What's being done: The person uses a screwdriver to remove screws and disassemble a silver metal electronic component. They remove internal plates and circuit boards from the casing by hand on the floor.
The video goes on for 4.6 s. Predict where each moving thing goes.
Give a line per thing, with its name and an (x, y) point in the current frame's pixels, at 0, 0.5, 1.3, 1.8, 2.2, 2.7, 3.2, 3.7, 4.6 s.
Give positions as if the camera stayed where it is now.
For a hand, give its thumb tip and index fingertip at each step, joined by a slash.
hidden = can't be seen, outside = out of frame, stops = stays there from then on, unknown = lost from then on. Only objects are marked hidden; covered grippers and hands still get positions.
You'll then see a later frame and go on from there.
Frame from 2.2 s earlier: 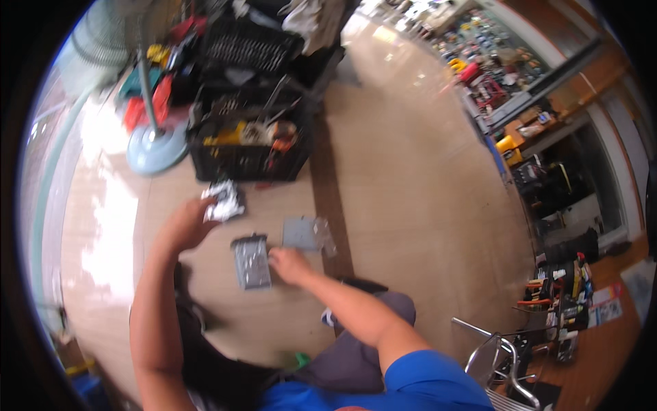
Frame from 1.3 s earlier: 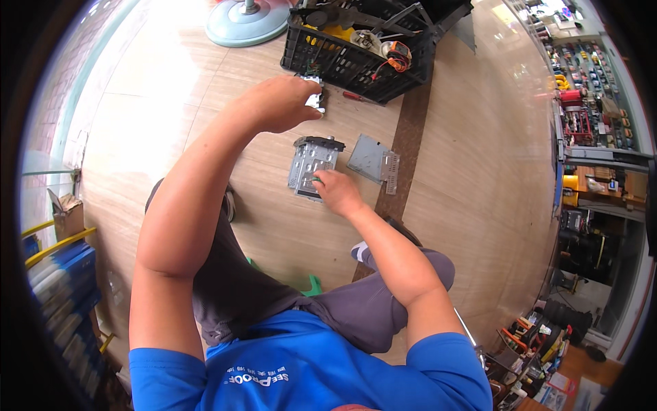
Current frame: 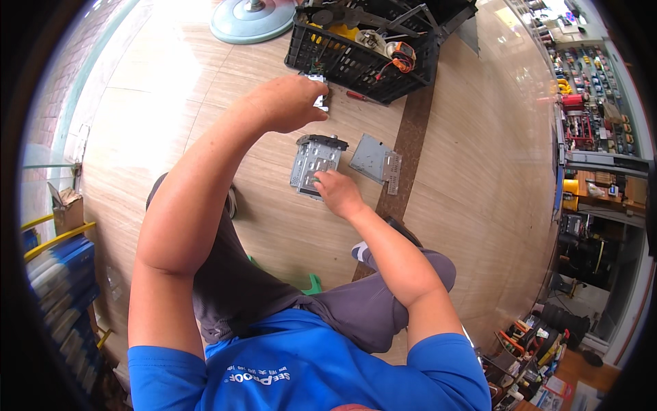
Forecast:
left hand: (320, 114)/(319, 97) (321, 116)/(321, 95) (326, 125)/(326, 104) (326, 125)/(318, 110) (323, 124)/(322, 105) (319, 128)/(323, 107) (323, 129)/(325, 108) stops
right hand: (317, 185)/(317, 178) (318, 185)/(318, 177) (315, 185)/(313, 181) (314, 184)/(316, 182) (314, 186)/(310, 184) (307, 184)/(307, 174) stops

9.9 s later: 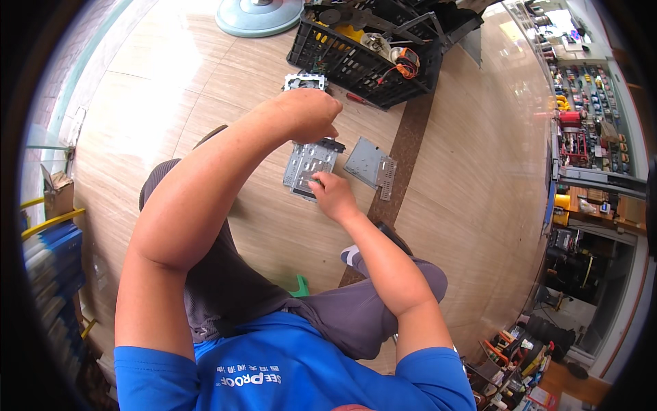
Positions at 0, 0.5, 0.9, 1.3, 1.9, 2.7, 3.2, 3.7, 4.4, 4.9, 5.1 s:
left hand: (331, 135)/(323, 120) (331, 136)/(326, 118) (330, 136)/(327, 118) (331, 136)/(323, 121) (330, 137)/(325, 120) (330, 137)/(323, 121) (330, 137)/(324, 121) (327, 137)/(331, 117) (328, 136)/(321, 120) (317, 147)/(318, 127) (315, 148)/(317, 128)

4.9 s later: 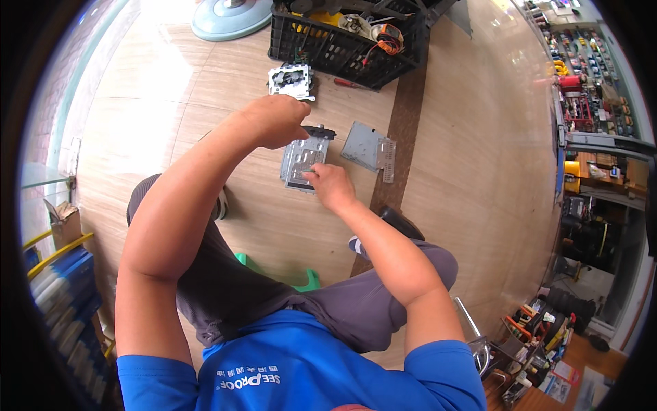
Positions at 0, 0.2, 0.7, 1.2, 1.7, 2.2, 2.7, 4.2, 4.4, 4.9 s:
left hand: (301, 137)/(300, 117) (299, 139)/(299, 118) (302, 139)/(297, 124) (305, 139)/(299, 125) (305, 140)/(299, 127) (305, 141)/(299, 128) (301, 143)/(303, 123) (307, 145)/(300, 131) stops
right hand: (306, 176)/(311, 175) (304, 178)/(307, 176) (304, 177)/(310, 177) (301, 185)/(297, 176) (301, 181)/(302, 176) (299, 179)/(306, 174) (302, 181)/(300, 175) (301, 178)/(306, 175) (303, 179)/(307, 174) (302, 179)/(301, 172)

